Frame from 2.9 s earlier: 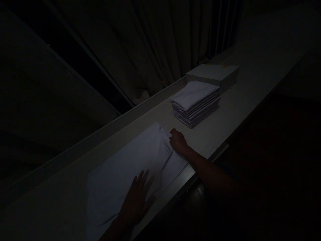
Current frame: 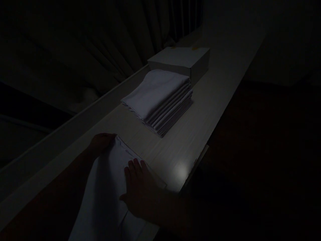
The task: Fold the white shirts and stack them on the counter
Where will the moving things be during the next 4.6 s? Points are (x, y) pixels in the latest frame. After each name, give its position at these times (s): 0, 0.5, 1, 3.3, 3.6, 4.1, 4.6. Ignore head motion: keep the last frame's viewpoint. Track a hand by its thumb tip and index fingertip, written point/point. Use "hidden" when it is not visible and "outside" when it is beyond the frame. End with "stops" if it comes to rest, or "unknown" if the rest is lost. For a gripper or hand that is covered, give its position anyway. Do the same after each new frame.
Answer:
white shirt: hidden (102, 204) (96, 219) (98, 214) (99, 212) (99, 211) (99, 216)
right hand: (120, 196)/(128, 169) (127, 203)/(129, 181) (138, 172)/(139, 159) (131, 158)/(131, 151) (131, 159)/(134, 154) (149, 174)/(151, 170) (166, 204)/(168, 205)

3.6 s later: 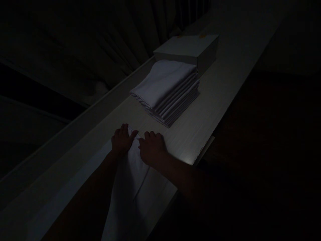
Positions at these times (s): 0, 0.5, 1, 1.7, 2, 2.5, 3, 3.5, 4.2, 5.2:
white shirt: (114, 189) (114, 188) (115, 191) (96, 192) (101, 217) (81, 230) (85, 236) (90, 238) (99, 225) (109, 232)
left hand: (136, 131)/(127, 124) (136, 131)/(126, 124) (136, 131)/(127, 124) (150, 143)/(140, 133) (143, 141)/(136, 132) unknown
right hand: (140, 146)/(142, 142) (156, 159)/(158, 156) (172, 185)/(174, 185) (170, 189)/(172, 189) (169, 183)/(170, 186) (132, 198)/(127, 181) (134, 199)/(133, 187) (142, 210)/(137, 200) (181, 175)/(166, 165) (190, 189)/(174, 182)

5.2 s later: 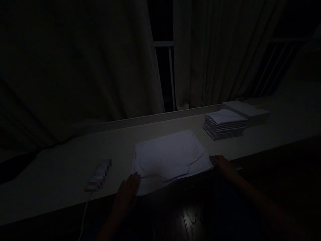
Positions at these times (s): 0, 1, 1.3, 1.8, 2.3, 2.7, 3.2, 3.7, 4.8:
left hand: (136, 194)/(140, 179) (145, 152)/(139, 148) (147, 151)/(140, 147) (130, 172)/(127, 168) (130, 169)/(130, 168) (130, 171)/(133, 169) (141, 193)/(145, 177) (129, 193)/(138, 183) (126, 193)/(138, 185)
right hand: (218, 167)/(210, 159) (216, 163)/(210, 153) (214, 160)/(210, 150) (207, 151)/(207, 148) (208, 155)/(208, 151) (211, 157)/(206, 150) (206, 174)/(199, 156) (214, 171)/(203, 161) (213, 166)/(204, 163)

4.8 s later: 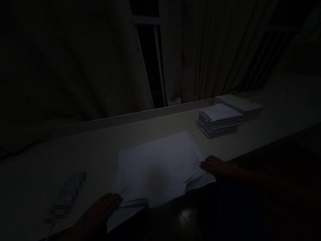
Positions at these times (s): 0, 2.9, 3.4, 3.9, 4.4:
white shirt: (158, 171) (156, 164) stops
right hand: (209, 170)/(200, 167) (201, 149)/(201, 148) (200, 150)/(201, 153) (197, 147)/(200, 149) (175, 146)/(175, 141)

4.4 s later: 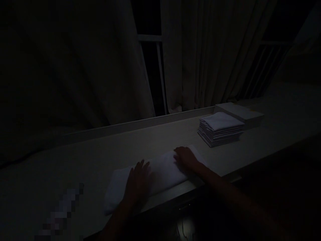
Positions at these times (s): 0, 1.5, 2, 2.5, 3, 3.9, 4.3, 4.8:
left hand: (150, 175)/(146, 165) (148, 164)/(144, 164) (149, 168)/(150, 165) (149, 168)/(149, 165) (154, 166)/(153, 167) (172, 189)/(167, 172) (171, 188)/(165, 171) (169, 189)/(168, 173)
right hand: (176, 157)/(176, 150) (172, 157)/(172, 153) (173, 160)/(170, 158) (172, 162)/(171, 158) (169, 160)/(170, 160) (170, 158)/(171, 157) (166, 163)/(166, 158) (159, 193)/(158, 175)

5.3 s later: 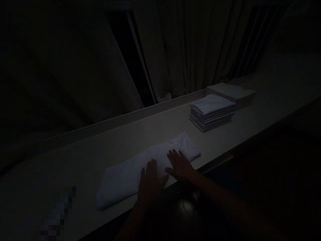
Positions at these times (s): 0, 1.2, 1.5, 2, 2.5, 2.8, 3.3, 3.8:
right hand: (166, 170)/(168, 155) (176, 145)/(182, 137) (176, 142)/(181, 134) (158, 165)/(155, 156) (158, 162)/(158, 152) (160, 161)/(158, 152) (159, 162)/(158, 151) (154, 168)/(151, 159)

